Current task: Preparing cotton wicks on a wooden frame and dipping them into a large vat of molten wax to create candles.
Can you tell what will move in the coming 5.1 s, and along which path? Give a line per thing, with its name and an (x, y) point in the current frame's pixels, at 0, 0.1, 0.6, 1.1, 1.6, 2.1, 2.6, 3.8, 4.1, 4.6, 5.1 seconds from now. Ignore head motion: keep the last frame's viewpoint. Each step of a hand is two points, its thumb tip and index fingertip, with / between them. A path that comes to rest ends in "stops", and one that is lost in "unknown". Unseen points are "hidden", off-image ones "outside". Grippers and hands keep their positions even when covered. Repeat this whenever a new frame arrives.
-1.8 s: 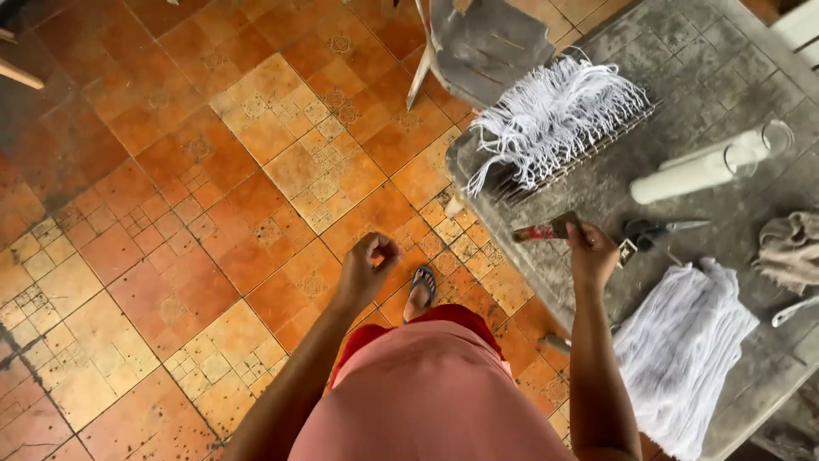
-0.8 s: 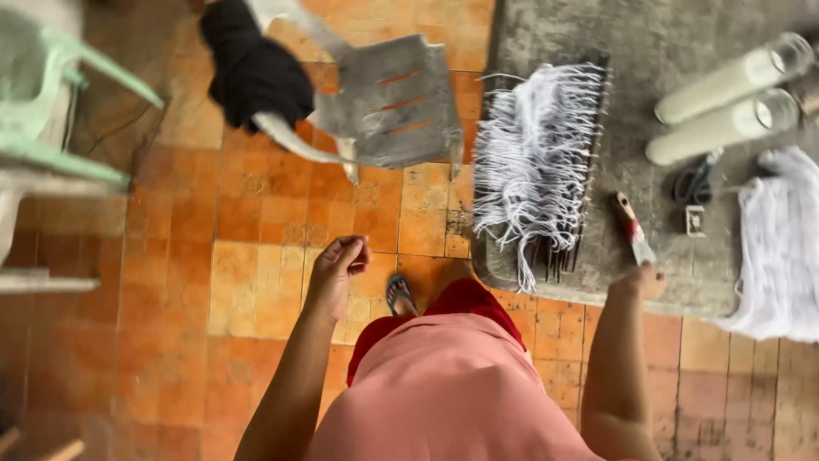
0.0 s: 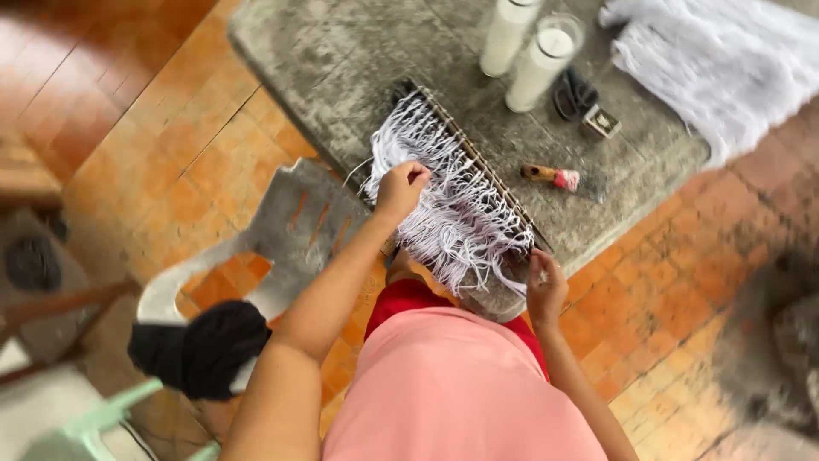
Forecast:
bunch of three wooden rods with hanging white wicks: hidden hidden hidden hidden (476, 159) (478, 160) (475, 153) (477, 159) (474, 158) (447, 181) (453, 180)
left hand: (429, 177)/(429, 176) (438, 182)/(437, 169) (409, 211)/(417, 195) (424, 86)/(430, 75) (417, 76)/(407, 63) (409, 83)/(403, 72) (407, 78)/(407, 67) (411, 68)/(408, 66) (408, 55)/(402, 57) (380, 75)/(378, 80) (391, 87)/(388, 84)
right hand: (536, 258)/(533, 252) (506, 271)/(506, 255) (476, 274)/(501, 267) (503, 255)/(510, 249) (544, 248)/(546, 261) (547, 244)/(548, 254) (550, 232)/(552, 239) (556, 241)/(557, 247) (558, 249)/(558, 254) (531, 280)/(535, 285) (532, 266)/(547, 265)

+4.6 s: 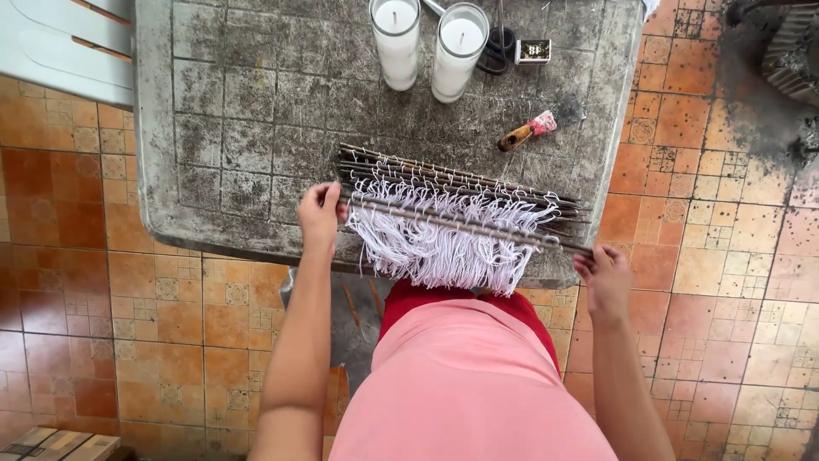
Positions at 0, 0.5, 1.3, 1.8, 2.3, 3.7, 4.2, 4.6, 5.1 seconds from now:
bunch of three wooden rods with hanging white wicks: (463, 225) (460, 213) (462, 211) (464, 220) (490, 313) outside outside outside outside
left hand: (335, 188)/(336, 192) (345, 182)/(340, 179) (348, 180)/(341, 172) (340, 181)/(334, 183) (342, 289)/(338, 293) outside outside outside outside
right hand: (598, 246)/(602, 245) (583, 228)/(592, 215) (581, 221)/(588, 206) (596, 229)/(597, 229) (653, 310)/(641, 310) outside outside outside/(781, 447) (687, 410)/(686, 389)

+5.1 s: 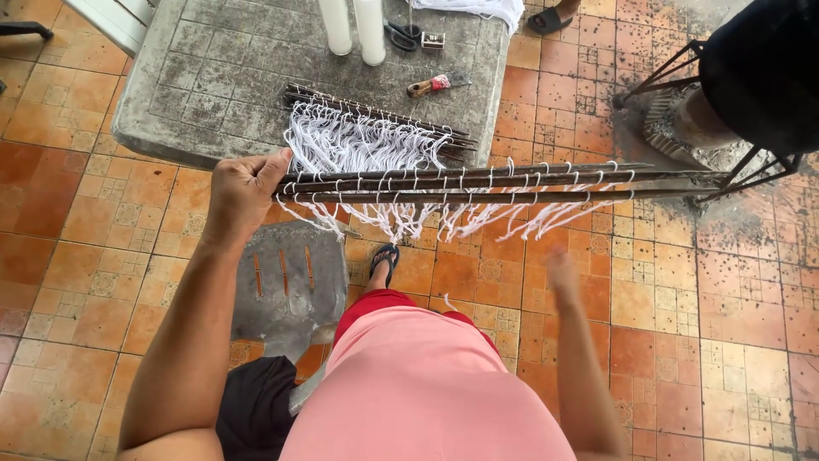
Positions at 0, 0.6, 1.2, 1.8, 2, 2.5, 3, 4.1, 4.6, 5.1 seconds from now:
bunch of three wooden rods with hanging white wicks: (484, 186) (507, 202) (565, 234) (584, 257) (571, 260) (566, 285) (530, 297) (516, 275) (555, 278) (504, 292)
single white cotton wick: (449, 302) (449, 302) (449, 302) (449, 302) (449, 302) (449, 302) (449, 302) (478, 315) (591, 330) (605, 451)
left hand: (288, 146)/(296, 176) (345, 163)/(318, 201) (413, 181)/(403, 195) (473, 174)/(436, 177) (464, 178)/(430, 191) (455, 219)/(429, 236) (458, 251)/(445, 267) (454, 242)/(446, 257) (452, 244)/(443, 266) (341, 262)/(335, 292)
right hand: (544, 252)/(549, 248) (708, 216)/(655, 177) (713, 254)/(695, 238) (710, 305)/(697, 291) (690, 309)/(680, 296) (692, 323)/(667, 305) (509, 369)/(506, 367) (488, 336)/(490, 337) (574, 350)/(575, 347) (597, 393)/(602, 387)

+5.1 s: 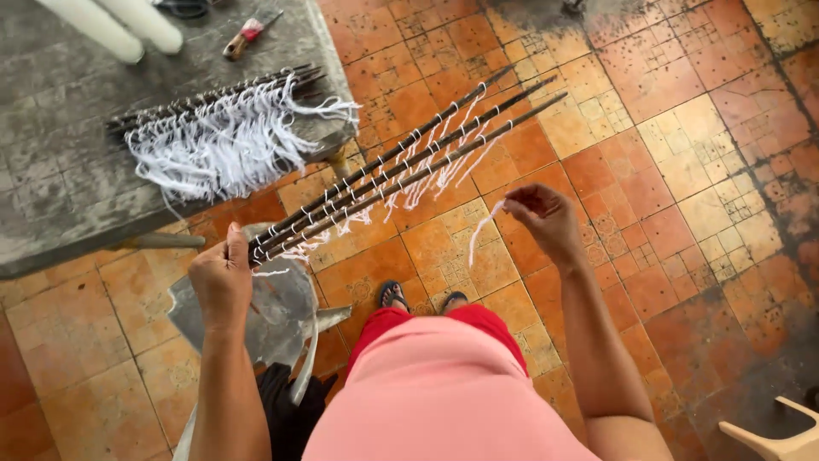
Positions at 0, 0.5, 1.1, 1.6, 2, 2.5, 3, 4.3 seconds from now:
bunch of three wooden rods with hanging white wicks: (399, 173) (360, 131) outside outside outside outside outside outside
single white cotton wick: (481, 227) (423, 114) outside outside outside outside outside outside
left hand: (234, 234)/(251, 263) (191, 202)/(219, 235) (189, 45)/(219, 92) outside/(210, 39) outside/(210, 36) outside/(214, 36) outside/(222, 33) (180, 37)/(198, 87)
right hand: (505, 202)/(506, 194) (477, 122)/(480, 115) (417, 40)/(404, 2) (290, 70)/(239, 8) (293, 51)/outside (345, 25)/outside outside outside

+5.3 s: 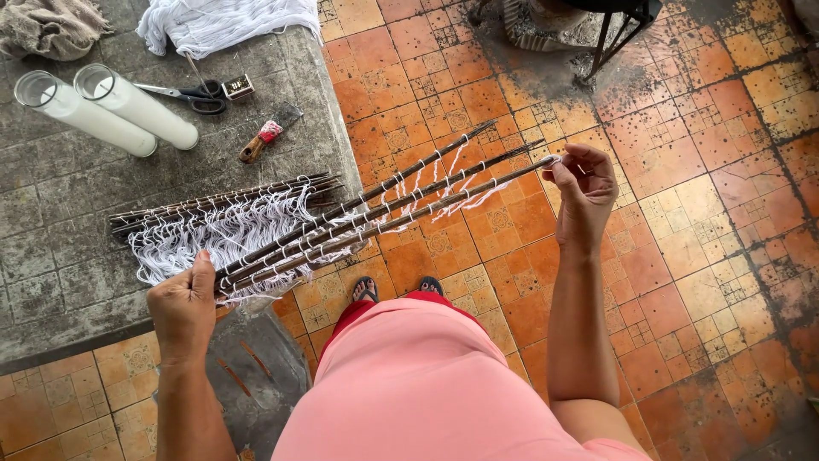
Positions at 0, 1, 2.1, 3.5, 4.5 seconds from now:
bunch of three wooden rods with hanging white wicks: (384, 211) (388, 218) (387, 221) (415, 211) (472, 165)
left hand: (202, 257)/(215, 306) (203, 266)/(221, 305) (204, 269)/(224, 312) (242, 255)/(254, 306) (301, 170)/(312, 189)
right hand: (556, 162)/(569, 148) (531, 186)/(543, 177) (514, 202)/(495, 188) (578, 147)/(525, 129) (644, 100)/(623, 87)

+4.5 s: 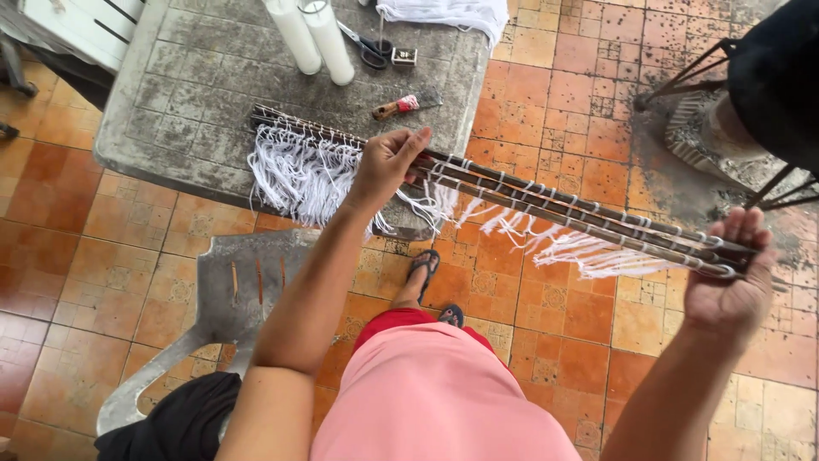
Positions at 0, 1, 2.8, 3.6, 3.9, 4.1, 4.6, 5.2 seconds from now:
paint scraper with wooden handle and red band: (407, 104) (442, 62) hidden outside outside outside outside outside
bunch of three wooden rods with hanging white wicks: (569, 218) (686, 121) outside outside outside outside outside outside
left hand: (425, 139)/(423, 159) (459, 68)/(452, 63) unknown
right hand: (782, 255)/(766, 230) outside outside outside outside outside outside outside

